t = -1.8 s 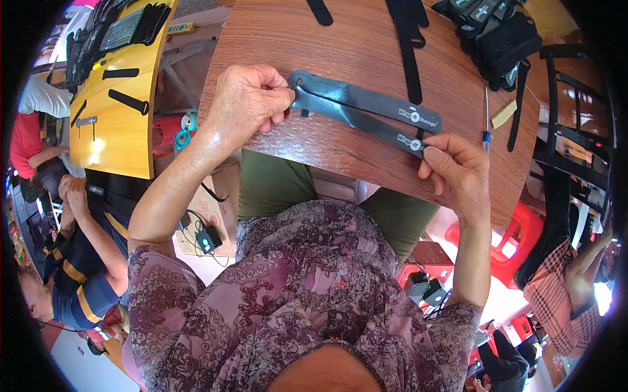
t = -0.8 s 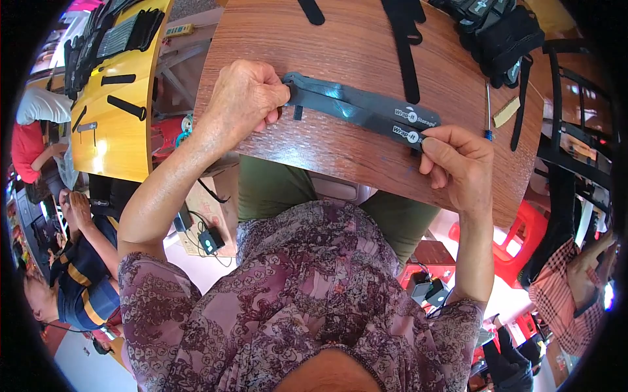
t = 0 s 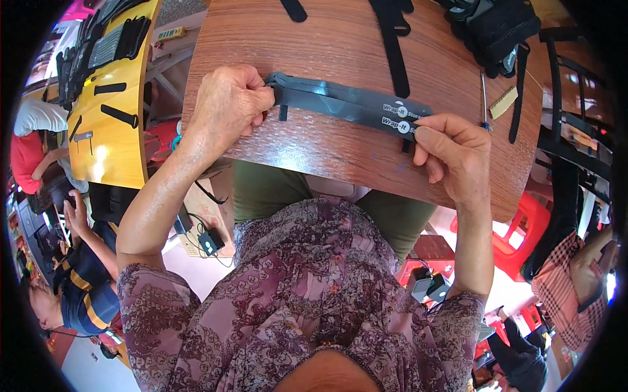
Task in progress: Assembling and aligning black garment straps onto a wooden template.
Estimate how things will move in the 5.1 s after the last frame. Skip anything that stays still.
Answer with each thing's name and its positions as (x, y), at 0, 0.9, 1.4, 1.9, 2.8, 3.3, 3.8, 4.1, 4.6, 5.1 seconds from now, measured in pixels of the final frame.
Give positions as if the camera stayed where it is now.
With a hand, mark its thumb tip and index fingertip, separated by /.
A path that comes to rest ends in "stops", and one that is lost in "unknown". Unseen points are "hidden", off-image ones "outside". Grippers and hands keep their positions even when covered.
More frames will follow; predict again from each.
right hand: (423, 129)/(415, 128) (422, 126)/(418, 127) (422, 125)/(418, 126) (423, 126)/(421, 123) (425, 123)/(430, 121) (426, 124)/(431, 122) (426, 125)/(433, 126) (425, 125)/(433, 126) (424, 123)/(433, 126) (428, 125)/(438, 130)

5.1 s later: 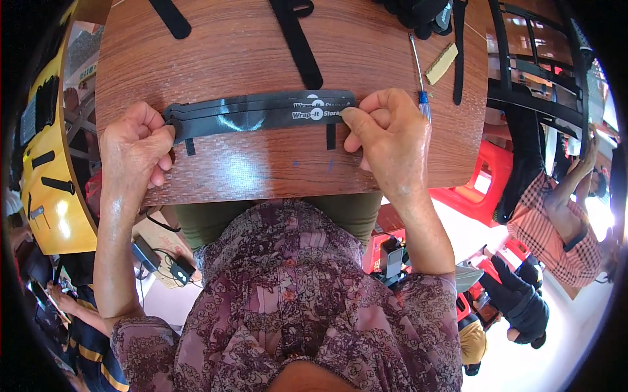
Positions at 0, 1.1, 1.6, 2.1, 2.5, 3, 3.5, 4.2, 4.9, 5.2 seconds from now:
left hand: (168, 129)/(163, 136) (168, 127)/(165, 133) (169, 122)/(162, 128) (168, 117)/(166, 121) (166, 114)/(165, 120) (168, 115)/(169, 122) (162, 114)/(166, 120) (168, 127)/(159, 131) (171, 129)/(163, 121) (170, 131)/(165, 114)
right hand: (352, 111)/(365, 113) (279, 173)/(295, 97) (354, 145)/(396, 92) (330, 148)/(360, 98) (329, 145)/(359, 96) (366, 134)/(373, 111) (360, 128)/(363, 110) (357, 127)/(363, 113) (351, 113)/(360, 105) (344, 113)/(356, 112)

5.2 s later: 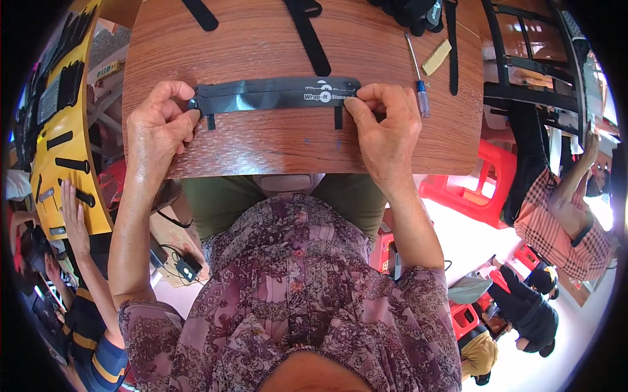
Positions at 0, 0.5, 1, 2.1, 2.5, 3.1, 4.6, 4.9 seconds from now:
black Wrap-It strap with glossy logo side: (275, 100) (274, 99) (267, 98) (290, 98) (289, 98) (292, 99) (301, 95) (228, 92)
left hand: (194, 112)/(191, 96) (206, 121)/(195, 104) (184, 105)/(192, 106) (193, 104)/(184, 104) (187, 107)/(184, 104) (191, 107)/(186, 105) (205, 102)/(186, 103) (204, 101)/(186, 103)
right hand: (353, 102)/(364, 100) (362, 102)/(370, 101) (347, 105)/(351, 93) (212, 102)/(211, 102) (214, 101)/(212, 103) (212, 103)/(215, 103) (217, 102)/(225, 103) (231, 82)/(234, 87)

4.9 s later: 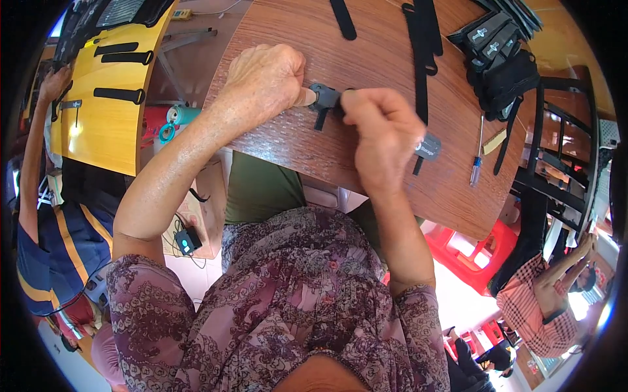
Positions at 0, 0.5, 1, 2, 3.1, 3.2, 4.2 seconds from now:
black Wrap-It strap with glossy logo side: (345, 104) (361, 114) (467, 154) (475, 228) (304, 23) stops
black Wrap-It strap with glossy logo side: (327, 96) (327, 96) (327, 96) (327, 96) (327, 96) (368, 112) (364, 112)
left hand: (306, 97)/(288, 89) (318, 93)/(288, 89) (319, 98)/(285, 81) (461, 244)/(450, 240) (312, 91)/(315, 60) (315, 104)/(321, 72) (297, 110)/(311, 96)
right hand: (353, 97)/(354, 102) (377, 88)/(373, 92) (517, 166)/(519, 166) (396, 276)/(407, 272) (431, 148)/(443, 143) (429, 148)/(441, 144) (433, 144)/(436, 147)

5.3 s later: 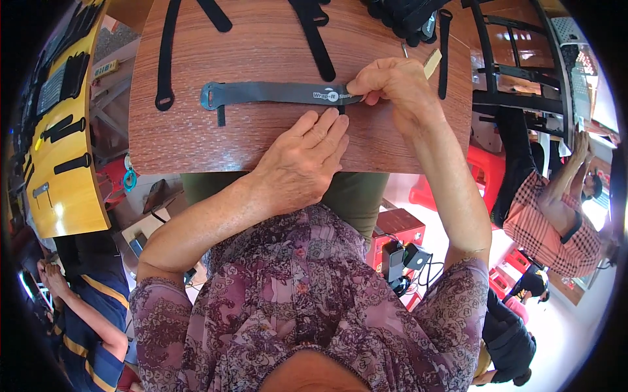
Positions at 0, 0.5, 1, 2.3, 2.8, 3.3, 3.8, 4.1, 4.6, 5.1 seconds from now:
black Wrap-It strap with glossy logo side: (281, 93) (286, 92) (280, 95) (280, 90) (276, 91) (280, 92) (280, 94) (280, 94) (278, 92) (262, 90)
left hand: (333, 172)/(342, 140) (232, 110)/(225, 89) (222, 99)/(210, 77) (305, 160)/(313, 134) (222, 98)/(207, 78) (224, 99)/(209, 75) (222, 100)/(206, 75) (222, 100)/(207, 76) (205, 98)/(207, 75) (250, 146)/(238, 83)
right hand: (352, 87)/(357, 84) (363, 89)/(367, 86) (358, 91)/(363, 88) (363, 81)/(369, 78) (357, 87)/(361, 84) (357, 89)/(362, 88) (355, 91)/(360, 88) (356, 91)/(361, 89) (361, 93)/(375, 94) (260, 164)/(272, 97)

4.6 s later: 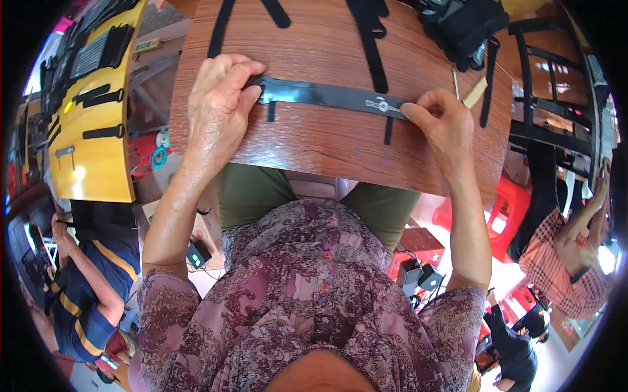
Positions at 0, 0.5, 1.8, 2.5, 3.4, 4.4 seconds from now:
black Wrap-It strap with glossy logo side: (219, 29) (219, 29) (218, 29) (210, 38) (188, 70) (156, 99)
black Wrap-It strap with glossy logo side: (334, 96) (318, 92) (322, 96) stops
plain black hook-and-loop strap: (275, 11) (275, 11) (275, 11) (254, 1) (279, 16) (247, 35)
left hand: (255, 90)/(260, 67) (294, 145)/(291, 80) (222, 45)/(200, 39) (216, 58)/(207, 50) (175, 91)/(177, 72) (133, 122)/(130, 113)
right hand: (408, 109)/(421, 112) (302, 164)/(324, 100) (405, 142)/(422, 121) (410, 139)/(423, 119) (313, 15)/(312, 11) (284, 19)/(281, 18)

